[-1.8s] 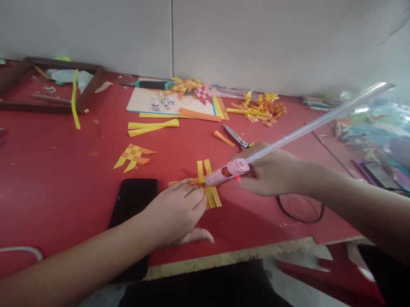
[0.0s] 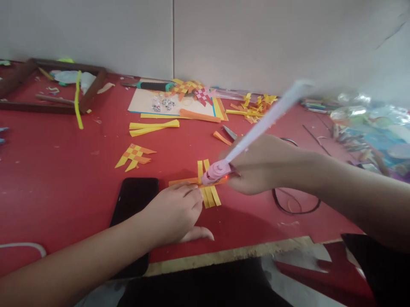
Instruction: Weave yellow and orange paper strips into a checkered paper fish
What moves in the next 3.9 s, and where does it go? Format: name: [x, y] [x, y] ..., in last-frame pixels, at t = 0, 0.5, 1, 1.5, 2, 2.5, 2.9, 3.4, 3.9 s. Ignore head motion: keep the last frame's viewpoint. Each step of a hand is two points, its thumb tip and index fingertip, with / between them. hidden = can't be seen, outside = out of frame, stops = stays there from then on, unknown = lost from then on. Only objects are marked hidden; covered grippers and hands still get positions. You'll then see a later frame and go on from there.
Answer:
pink hot glue gun: [218, 171] [263, 141] [266, 148] stops
left hand: [215, 239]/[198, 204] [215, 237]/[200, 202] [212, 238]/[206, 198] [212, 241]/[208, 203] [213, 240]/[211, 200] [213, 232]/[217, 196] stops
right hand: [233, 172]/[242, 174] [283, 144]/[275, 145] [239, 180]/[229, 180] [225, 188]/[219, 189] [222, 188]/[218, 188] [223, 183]/[217, 183] stops

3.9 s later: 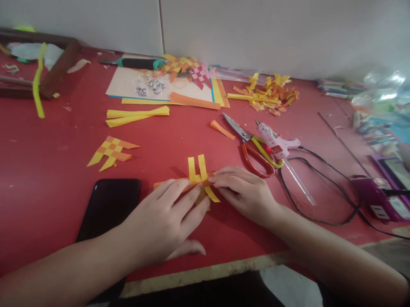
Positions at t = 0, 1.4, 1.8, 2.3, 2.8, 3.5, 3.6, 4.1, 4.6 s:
left hand: [206, 248]/[210, 198] [220, 295]/[202, 211] [211, 254]/[204, 201] [207, 246]/[208, 195] [209, 248]/[208, 195] [211, 251]/[206, 195] stops
right hand: [219, 185]/[210, 186] [214, 182]/[209, 157] [214, 179]/[206, 161] [216, 179]/[205, 160] [216, 178]/[205, 160] [211, 177]/[203, 159] [210, 177]/[203, 159] [209, 177]/[204, 160] [210, 177]/[206, 158]

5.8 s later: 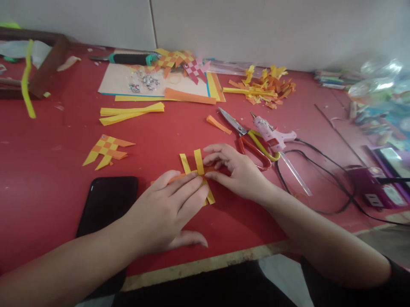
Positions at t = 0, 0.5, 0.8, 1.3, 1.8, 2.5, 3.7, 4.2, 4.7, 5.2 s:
left hand: [211, 241]/[206, 190] [210, 238]/[206, 190] [211, 237]/[206, 190] [209, 240]/[205, 191] [208, 240]/[205, 193] [207, 240]/[206, 193] [209, 241]/[203, 192] [209, 242]/[203, 192] [210, 242]/[196, 200] [208, 240]/[201, 194]
right hand: [208, 173]/[205, 153] [209, 173]/[204, 152] [209, 173]/[204, 152] [220, 168]/[216, 168] [218, 169]/[214, 157] [219, 170]/[215, 153] [210, 177]/[199, 169] [217, 185]/[201, 182] [210, 209]/[200, 183] [208, 186]/[201, 181]

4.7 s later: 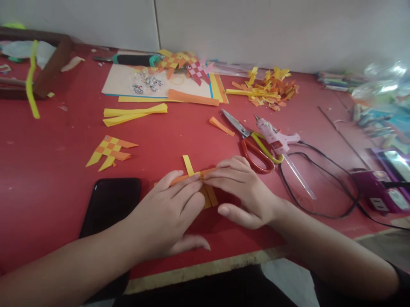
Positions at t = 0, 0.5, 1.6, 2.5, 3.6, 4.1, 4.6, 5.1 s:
pink hot glue gun: [273, 136] [273, 136] [273, 136] [273, 138] [245, 200] stops
left hand: [214, 246]/[199, 202] [212, 244]/[204, 196] [206, 211]/[200, 185] [209, 220]/[205, 188] [214, 229]/[205, 188] [214, 232]/[203, 187] stops
right hand: [215, 212]/[204, 186] [212, 188]/[204, 183] [214, 191]/[209, 190] [283, 139]/[275, 133] [251, 187]/[243, 187] [253, 186]/[243, 188] [250, 188]/[242, 187] [248, 187]/[242, 188]

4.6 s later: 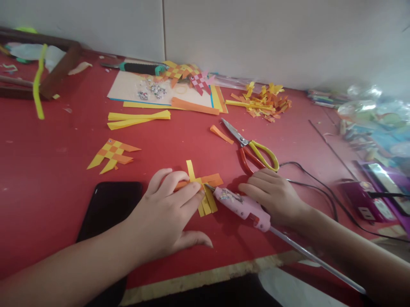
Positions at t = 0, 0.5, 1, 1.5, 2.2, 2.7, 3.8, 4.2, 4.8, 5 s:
pink hot glue gun: [243, 207] [244, 208] [245, 209] [245, 209] [246, 210] [247, 209] [251, 172] stops
left hand: [215, 241]/[204, 193] [215, 241]/[205, 192] [216, 241]/[205, 193] [214, 242]/[204, 193] [215, 241]/[205, 193] [214, 243]/[204, 193] [210, 235]/[200, 194] [187, 197]/[183, 201] [191, 201]/[193, 195] [193, 201]/[191, 195]
right hand: [248, 195]/[241, 194] [247, 194]/[241, 195] [247, 196]/[240, 196] [246, 198]/[241, 197] [248, 197]/[242, 198] [252, 196]/[244, 194] [218, 207]/[205, 200] [228, 207]/[206, 189] [215, 200]/[206, 193] [215, 199]/[206, 193]

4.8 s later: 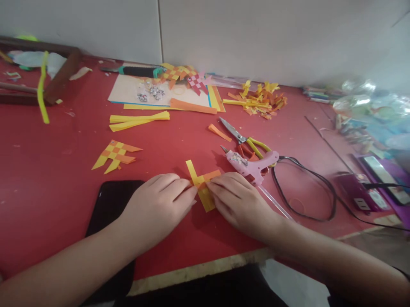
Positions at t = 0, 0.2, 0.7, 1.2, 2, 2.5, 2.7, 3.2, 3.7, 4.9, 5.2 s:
left hand: [192, 196]/[193, 191] [194, 197]/[192, 191] [197, 201]/[194, 190] [202, 209]/[195, 190] [206, 226]/[196, 197] [207, 231]/[196, 197] [207, 231]/[196, 197] [204, 231]/[195, 198] [204, 232]/[195, 198] [198, 240]/[199, 194] [198, 240]/[200, 194]
right hand: [215, 195]/[206, 189] [215, 194]/[206, 189] [214, 198]/[202, 187] [216, 198]/[203, 185] [214, 198]/[203, 186] [214, 198]/[204, 188] [214, 198]/[204, 187] [213, 198]/[204, 187] [213, 198]/[204, 187] [213, 199]/[202, 188] [273, 172]/[256, 157]

